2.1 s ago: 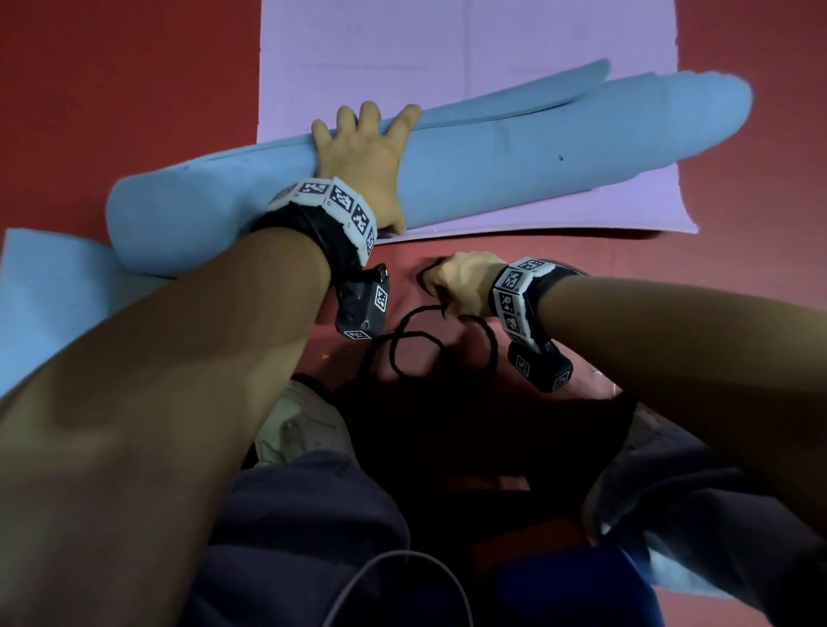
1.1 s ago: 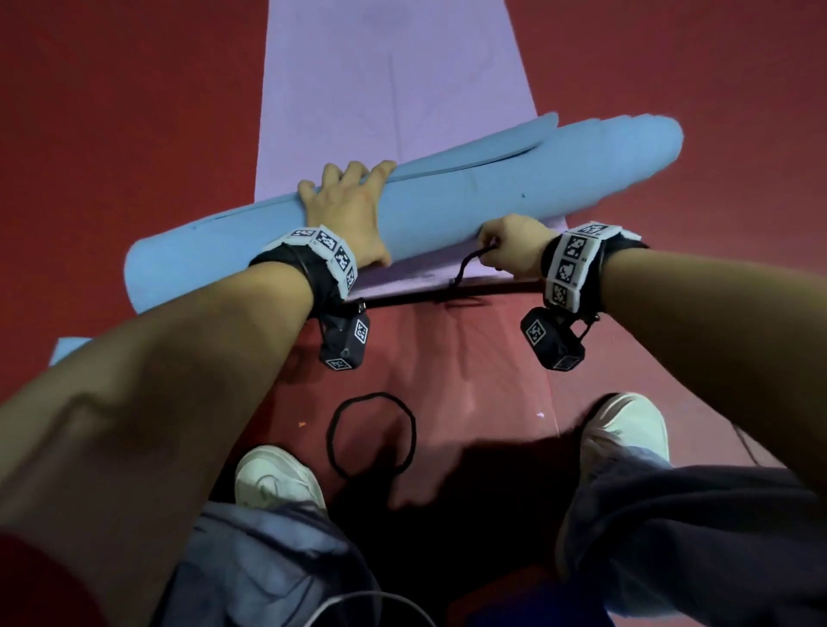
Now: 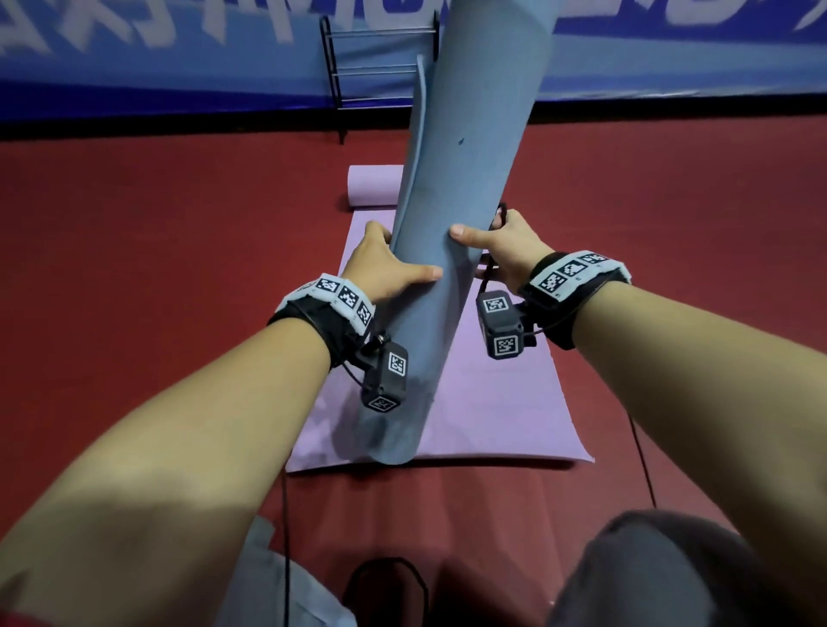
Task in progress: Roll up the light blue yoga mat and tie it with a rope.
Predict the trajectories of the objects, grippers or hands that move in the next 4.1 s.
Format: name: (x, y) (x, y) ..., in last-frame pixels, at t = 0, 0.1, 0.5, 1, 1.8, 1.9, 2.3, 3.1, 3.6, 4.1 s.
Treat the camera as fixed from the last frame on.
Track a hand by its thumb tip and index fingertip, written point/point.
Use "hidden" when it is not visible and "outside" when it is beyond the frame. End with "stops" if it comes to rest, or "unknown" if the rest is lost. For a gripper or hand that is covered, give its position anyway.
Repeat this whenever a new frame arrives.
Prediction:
light blue yoga mat: (446, 226) (443, 220) (454, 199) (426, 199) (433, 189) (435, 186) (446, 186) (443, 188) (448, 204) (445, 214)
black rope loop: (494, 246) (498, 239) (513, 219) (482, 239) (487, 205) (494, 176) (510, 112) (507, 145) (525, 19) (500, 35)
left hand: (436, 272)/(393, 242) (443, 261)/(392, 224) (448, 221)/(416, 188) (422, 235)/(384, 184) (445, 208)/(395, 160) (444, 203)/(394, 145) (429, 98)/(410, 94) (418, 101)/(406, 83) (428, 83)/(420, 68) (430, 85)/(407, 57)
right hand: (449, 232)/(457, 223) (447, 235)/(461, 222) (460, 225)/(477, 193) (432, 260)/(466, 224) (442, 200)/(474, 183) (445, 172)/(486, 156) (486, 45)/(494, 82) (482, 51)/(481, 82) (471, 16)/(505, 49) (467, 53)/(478, 58)

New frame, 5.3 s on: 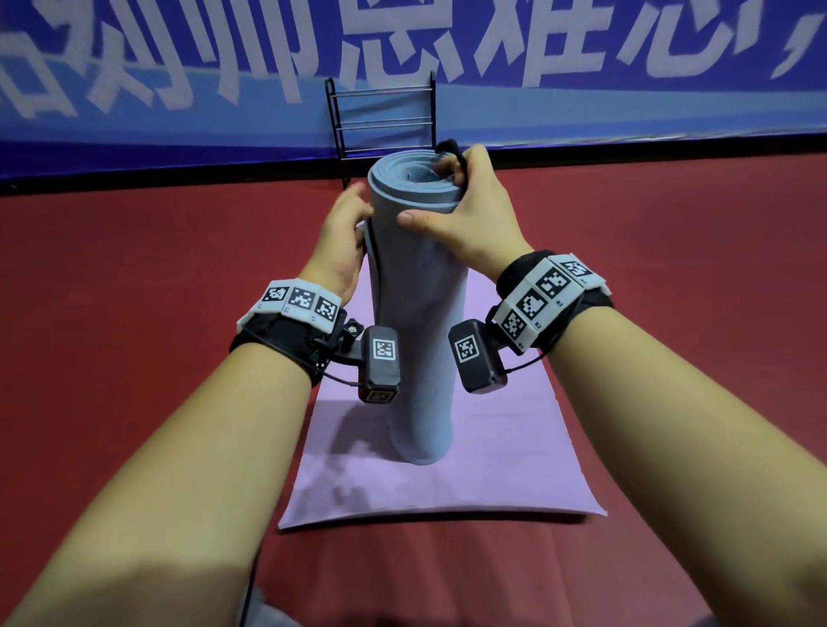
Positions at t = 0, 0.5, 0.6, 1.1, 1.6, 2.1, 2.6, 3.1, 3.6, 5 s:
light blue yoga mat: (420, 297) (422, 298) (422, 300) (438, 288) (430, 297) (428, 297) (399, 297) (406, 306) (416, 307) (424, 303)
black rope loop: (452, 153) (462, 153) (459, 154) (470, 129) (481, 156) (469, 155) (470, 195) (431, 141) (423, 160) (423, 180)
left hand: (379, 206)/(387, 187) (374, 268)/(385, 250) (366, 249)/(373, 254) (374, 233)/(381, 239) (389, 238)/(386, 250) (461, 237)/(394, 157) (421, 226)/(363, 170) (433, 235)/(382, 170) (443, 239)/(396, 169) (418, 203)/(386, 169)
right hand: (400, 216)/(446, 177) (411, 218)/(457, 175) (407, 224)/(453, 180) (420, 201)/(471, 159) (435, 222)/(480, 177) (419, 214)/(464, 179) (477, 143)/(464, 164) (441, 120)/(429, 126) (417, 134)/(403, 138) (451, 212)/(449, 204)

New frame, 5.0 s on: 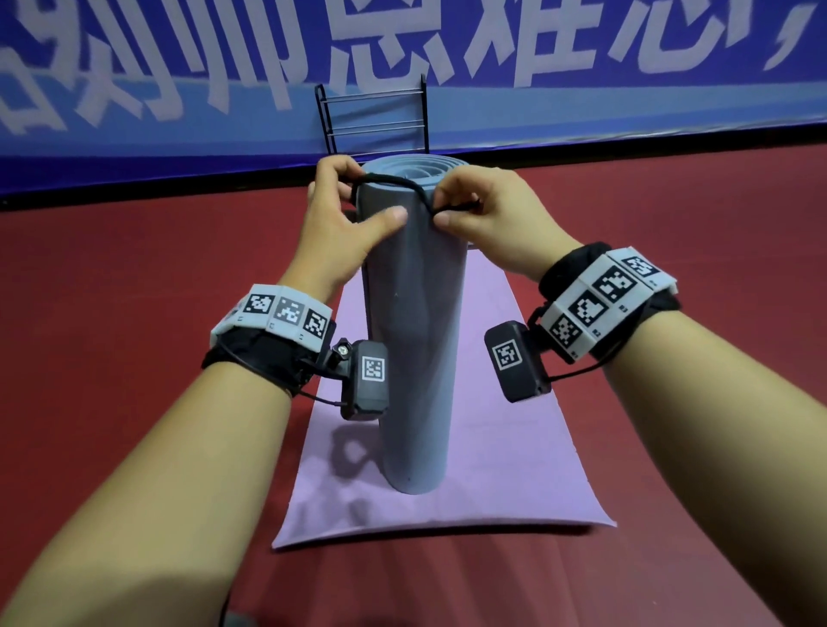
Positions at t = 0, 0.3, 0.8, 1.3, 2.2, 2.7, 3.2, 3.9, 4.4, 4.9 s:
light blue yoga mat: (413, 317) (414, 322) (414, 322) (414, 322) (414, 322) (414, 322) (426, 322) (422, 313) (398, 342) (332, 354)
black rope loop: (407, 186) (404, 187) (408, 224) (418, 296) (414, 379) (417, 372) (419, 366) (412, 333) (404, 361) (349, 394)
left hand: (402, 212)/(367, 176) (349, 200)/(357, 181) (353, 223)/(361, 222) (368, 298)/(370, 302) (365, 376)/(368, 378) (374, 371)/(365, 338) (422, 378)/(388, 313) (428, 352)/(387, 282) (414, 381)/(387, 316) (357, 410)/(333, 344)
right hand: (438, 220)/(436, 211) (436, 222)/(436, 215) (447, 234)/(444, 224) (467, 308)/(466, 306) (456, 384)/(458, 380) (464, 358)/(468, 348) (436, 361)/(449, 319) (443, 313)/(449, 315) (478, 309)/(516, 309) (431, 326)/(486, 315)

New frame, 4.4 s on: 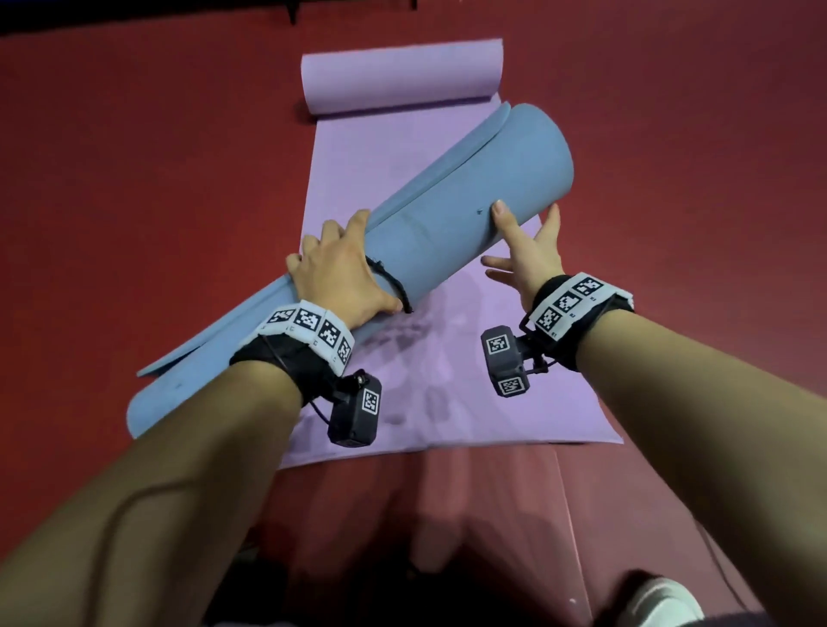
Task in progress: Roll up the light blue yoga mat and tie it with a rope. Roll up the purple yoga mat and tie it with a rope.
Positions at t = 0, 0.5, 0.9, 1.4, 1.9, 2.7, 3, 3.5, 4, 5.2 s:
light blue yoga mat: (381, 265) (290, 305) (61, 499) outside outside (113, 590) stops
black rope loop: (390, 282) (318, 338) (118, 530) outside outside hidden hidden hidden hidden hidden
purple yoga mat: (446, 304) (446, 304) (446, 304) (446, 304) (446, 304) (446, 304) (429, 303) (423, 302) (435, 330) (452, 386)
left hand: (405, 310)/(365, 220) (330, 366)/(290, 268) (123, 551)/(78, 446) outside outside (336, 461)/(320, 435) (374, 457)/(377, 421) (387, 454)/(384, 442) (387, 457)/(393, 451) (392, 469)/(401, 461)
right hand: (493, 208)/(543, 203) (427, 241)/(503, 217) (246, 354)/(311, 307) (80, 552)/(126, 500) (61, 588)/(114, 528) (436, 428)/(444, 399) (471, 441)/(460, 410) (464, 439)/(475, 439) (524, 447)/(498, 439) (535, 465)/(513, 443)

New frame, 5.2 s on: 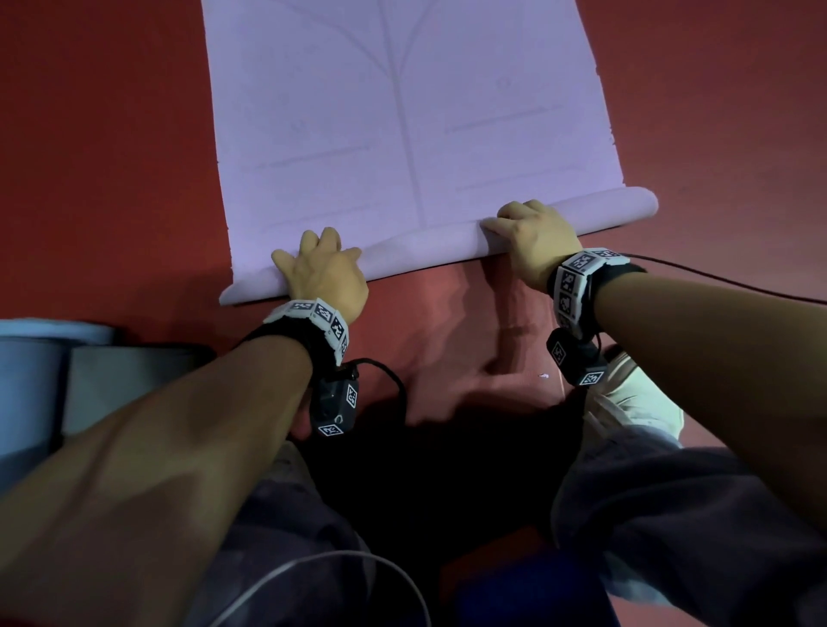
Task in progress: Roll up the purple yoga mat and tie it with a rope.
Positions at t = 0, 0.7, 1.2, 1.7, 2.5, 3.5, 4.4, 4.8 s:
left hand: (345, 264)/(358, 259) (348, 265)/(357, 239) (352, 276)/(362, 257) (356, 281)/(369, 269) (349, 267)/(352, 258) (346, 253)/(365, 252) (352, 254)/(353, 252) (347, 254)/(349, 256)
right hand: (516, 247)/(490, 227) (515, 241)/(498, 217) (527, 246)/(504, 228) (509, 257)/(500, 243) (515, 233)/(506, 225) (514, 229)/(493, 225) (509, 228)/(507, 231) (520, 243)/(509, 234)

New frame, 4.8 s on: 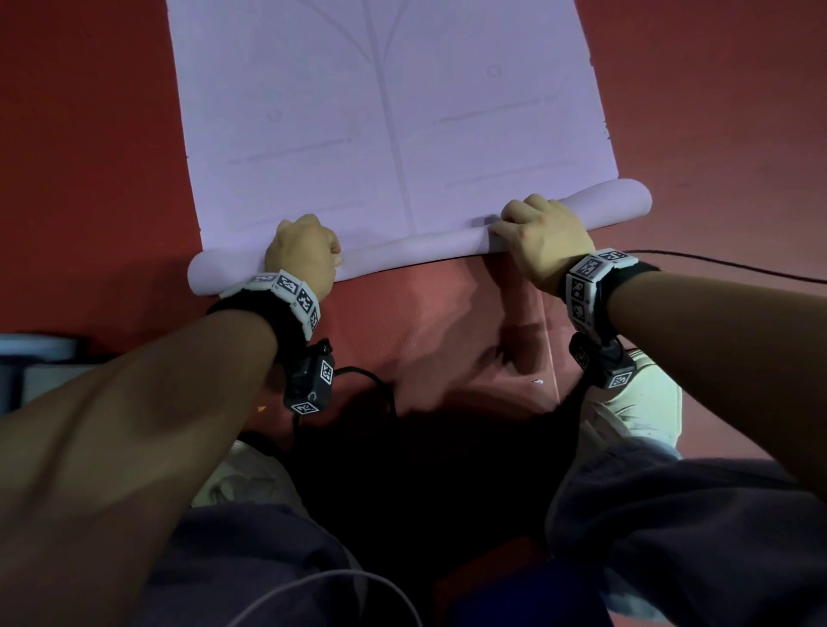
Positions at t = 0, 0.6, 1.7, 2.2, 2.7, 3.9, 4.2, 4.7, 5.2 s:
purple yoga mat: (392, 129) (393, 124) (389, 111) (388, 112) (386, 96) (380, 77) (380, 64) (377, 52) (379, 62)
left hand: (330, 256)/(332, 258) (336, 264)/(331, 253) (316, 238)/(331, 232) (343, 255)/(331, 230) (322, 226)/(325, 213) (325, 219)/(321, 190) (317, 203)/(319, 186) (312, 184)/(315, 169) (330, 199)/(316, 166)
right hand: (514, 243)/(503, 233) (521, 244)/(504, 226) (507, 238)/(504, 211) (510, 214)/(495, 200) (510, 193)/(498, 180) (517, 176)/(495, 160) (507, 173)/(496, 163) (510, 169)/(490, 153) (492, 185)/(483, 139)

